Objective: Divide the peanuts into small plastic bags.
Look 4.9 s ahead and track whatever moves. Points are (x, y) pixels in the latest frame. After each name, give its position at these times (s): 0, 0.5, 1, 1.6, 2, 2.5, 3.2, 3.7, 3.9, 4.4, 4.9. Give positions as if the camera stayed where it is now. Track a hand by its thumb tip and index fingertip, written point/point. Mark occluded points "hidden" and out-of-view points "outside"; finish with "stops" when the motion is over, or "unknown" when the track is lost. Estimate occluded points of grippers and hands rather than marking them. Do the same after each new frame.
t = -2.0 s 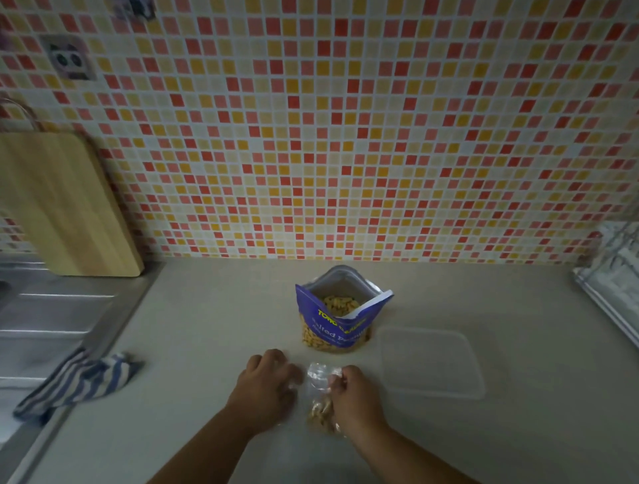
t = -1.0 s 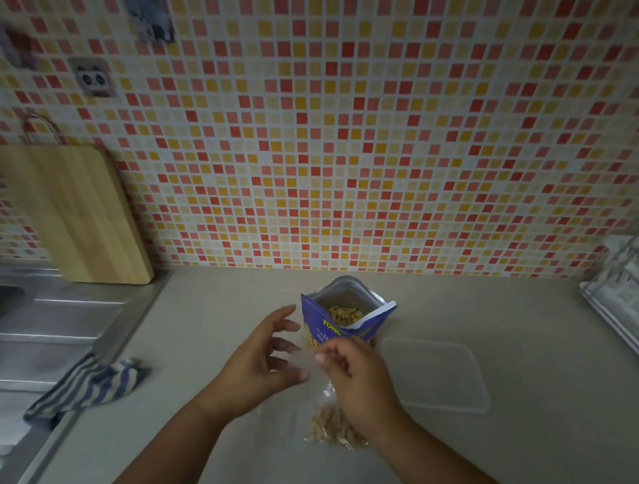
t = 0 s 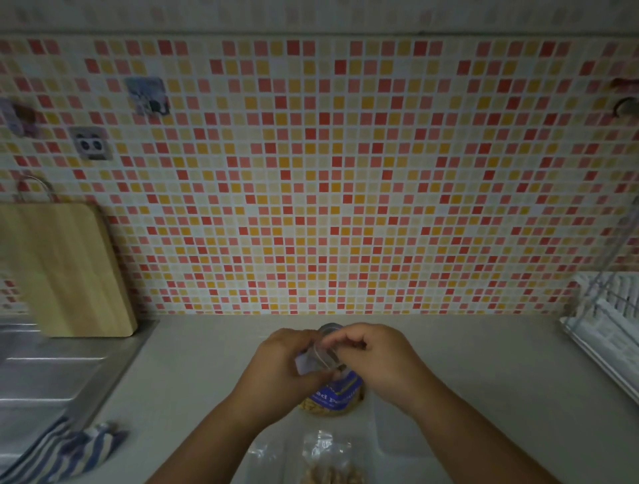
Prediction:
white plastic spoon: hidden hidden hidden (344, 362) (359, 345) (355, 327) (345, 346) (338, 358) (342, 353) (360, 321) (328, 309)
small clear zip bag: (318, 361) (309, 347) (302, 338) (297, 334) (292, 333) (326, 333) (313, 336) (304, 334) (290, 323) (311, 334) (319, 320)
left hand: (342, 371)/(342, 341) (321, 349)/(316, 332) (314, 336)/(311, 337) (309, 331)/(311, 334) (314, 337)/(304, 315) (339, 343)/(327, 312) (326, 340)/(318, 328) (319, 332)/(315, 327) (305, 320)/(303, 313) (322, 340)/(313, 310) (333, 322)/(321, 306)
right hand: (338, 343)/(317, 340) (344, 353)/(342, 341) (338, 370)/(348, 347) (353, 349)/(365, 355) (390, 339)/(384, 336) (382, 308)/(379, 315) (339, 364)/(339, 344) (347, 350)/(353, 355) (372, 353)/(370, 349) (395, 318)/(384, 304) (332, 298)/(331, 292)

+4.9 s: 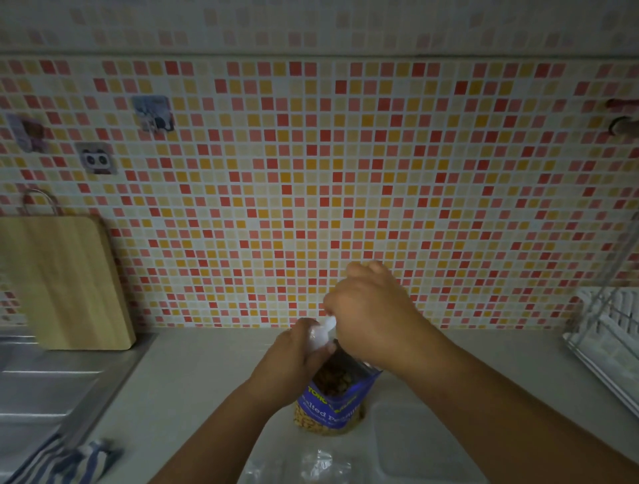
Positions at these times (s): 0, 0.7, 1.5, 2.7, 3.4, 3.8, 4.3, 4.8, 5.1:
white plastic spoon: (327, 325) (343, 354) (358, 381) hidden (331, 382) (335, 380) (341, 378) (363, 362) (364, 347)
small clear zip bag: (264, 471) (264, 471) outside (319, 409) (305, 365) (303, 358) (301, 362) (298, 357) (315, 356)
small clear zip bag: (318, 336) (301, 401) outside (295, 475) stops
left hand: (333, 338)/(321, 321) (296, 362)/(318, 365) (229, 469)/(233, 456) (349, 427)/(348, 364) (317, 365)/(317, 345) (317, 356)/(314, 349) (315, 363)/(310, 348) (313, 364)/(310, 331) (323, 365)/(321, 328)
right hand: (332, 315)/(331, 308) (313, 361)/(310, 370) (302, 447)/(299, 460) (330, 383)/(313, 382) (348, 354)/(344, 345) (340, 391)/(349, 363) (362, 365)/(365, 375) (396, 357)/(391, 353) (401, 334)/(394, 338)

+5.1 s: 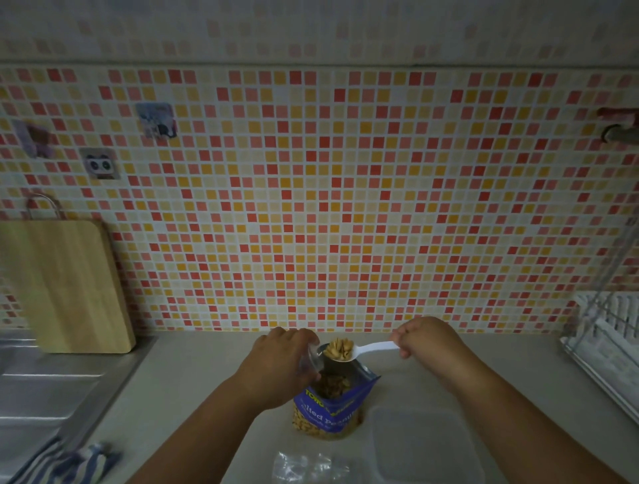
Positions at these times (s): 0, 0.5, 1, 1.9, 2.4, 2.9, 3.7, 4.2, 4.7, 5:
white plastic spoon: (362, 349) (341, 345) (347, 355) (357, 370) (360, 346) (343, 341) (360, 392) stops
small clear zip bag: (313, 358) (328, 357) (300, 349) (295, 351) (316, 354) (329, 355) (301, 370) (335, 379) (344, 393) (348, 399)
left hand: (322, 368)/(319, 331) (342, 360)/(333, 333) (314, 344)/(313, 334) (308, 354)/(304, 328) (326, 362)/(322, 325) (339, 358)/(333, 328) (293, 334)/(320, 325) (320, 346)/(328, 350) (327, 357)/(339, 368) (339, 359)/(350, 369)
right hand: (398, 337)/(392, 341) (357, 326)/(351, 330) (344, 386)/(345, 358) (393, 377)/(394, 368) (400, 345)/(392, 329) (361, 322)/(357, 330) (345, 344)/(342, 341) (351, 343)/(346, 354) (354, 363)/(355, 355) (350, 356)/(349, 368)

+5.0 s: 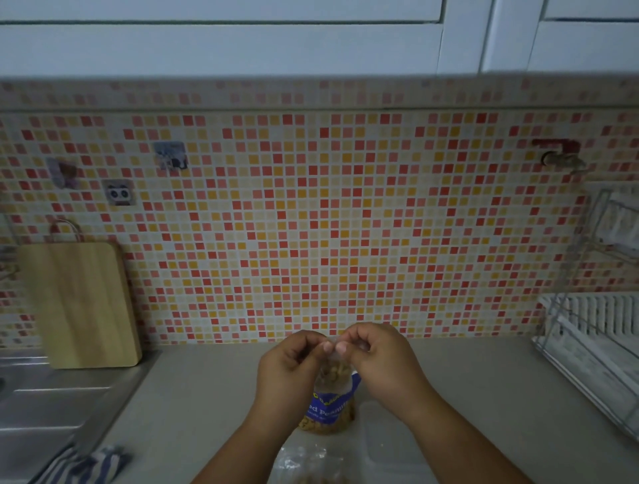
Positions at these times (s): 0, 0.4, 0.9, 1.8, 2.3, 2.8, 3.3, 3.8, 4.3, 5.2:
small clear zip bag: (333, 367) (333, 363) (290, 397) outside stops
small clear zip bag: (298, 465) (298, 465) (298, 465) (302, 450) (313, 399) (323, 396) (310, 398) (273, 477) (281, 481) (281, 481)
small clear zip bag: hidden hidden outside outside outside outside outside (312, 483) (308, 429) (317, 386)
left hand: (327, 342)/(335, 348) (317, 337)/(324, 347) (274, 369)/(281, 375) (246, 451)/(250, 460) (303, 363)/(308, 368) (315, 355)/(322, 363) (293, 366)/(299, 376) (258, 449)/(266, 453) (300, 411)/(303, 406) (312, 358)/(319, 362)
right hand: (336, 339)/(335, 349) (350, 332)/(349, 343) (326, 378)/(330, 405) (313, 430)/(317, 444) (323, 382)/(320, 383) (329, 354)/(330, 365) (326, 367)/(326, 379) (313, 455)/(329, 458) (321, 428)/(316, 433) (323, 359)/(326, 365)

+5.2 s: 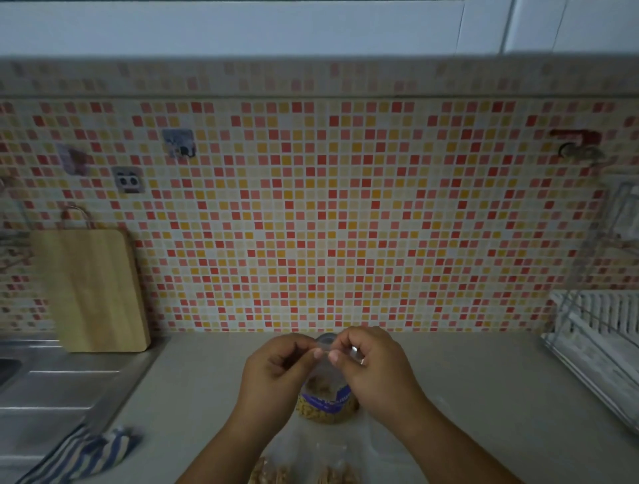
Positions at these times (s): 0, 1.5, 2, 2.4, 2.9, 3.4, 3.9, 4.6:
small clear zip bag: (323, 375) hidden (285, 472) stops
small clear zip bag: (332, 467) (323, 432) (317, 409) (316, 398) (310, 436) (311, 468) (305, 469) (305, 469)
small clear zip bag: (348, 471) (348, 471) (348, 471) (348, 471) (348, 471) (342, 469) (324, 421) (319, 406)
left hand: (318, 348)/(326, 352) (309, 412)/(311, 404) (316, 383)/(320, 383) (307, 371)/(313, 373) (297, 406)/(302, 414) (297, 441)/(296, 423) (310, 398)/(314, 403) (312, 379)/(319, 381)
right hand: (329, 349)/(333, 355) (336, 429)/(341, 438) (324, 379)/(323, 381) (331, 363)/(326, 373) (340, 420)/(344, 440) (347, 460)/(353, 463) (322, 436)/(331, 424) (330, 373)/(327, 377)

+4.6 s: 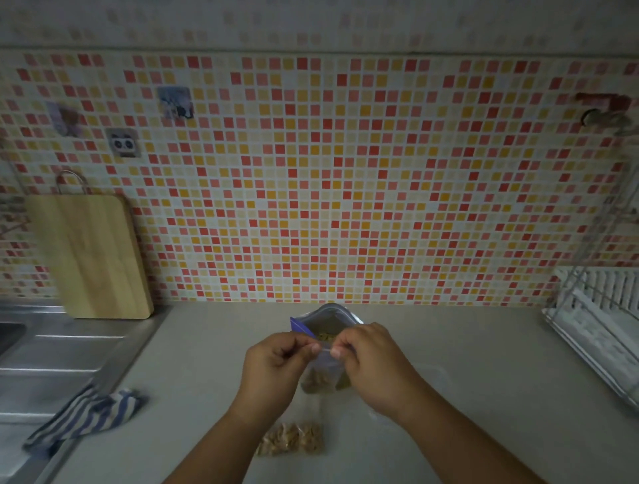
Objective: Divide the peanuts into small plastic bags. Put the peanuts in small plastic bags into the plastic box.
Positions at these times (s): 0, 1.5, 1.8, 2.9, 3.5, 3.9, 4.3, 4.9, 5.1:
blue salted peanut pouch: (327, 334) (326, 348) stops
white plastic spoon: hidden (340, 341) (355, 302) (355, 415) (354, 408) stops
small clear zip bag: (323, 371) (324, 427) stops
left hand: (315, 346)/(322, 348) (297, 327)/(299, 307) (295, 322)/(299, 309) (299, 324)/(303, 305) (300, 315)/(303, 312) (319, 320)/(321, 314) (316, 326)/(319, 327) (317, 324)/(316, 318) (311, 322)/(311, 318)
right hand: (333, 341)/(331, 345) (344, 321)/(345, 315) (388, 305)/(386, 310) (356, 406)/(370, 397) (352, 320)/(353, 319) (336, 324)/(335, 317) (327, 322)/(326, 317) (345, 327)/(347, 322) (355, 328)/(359, 323)

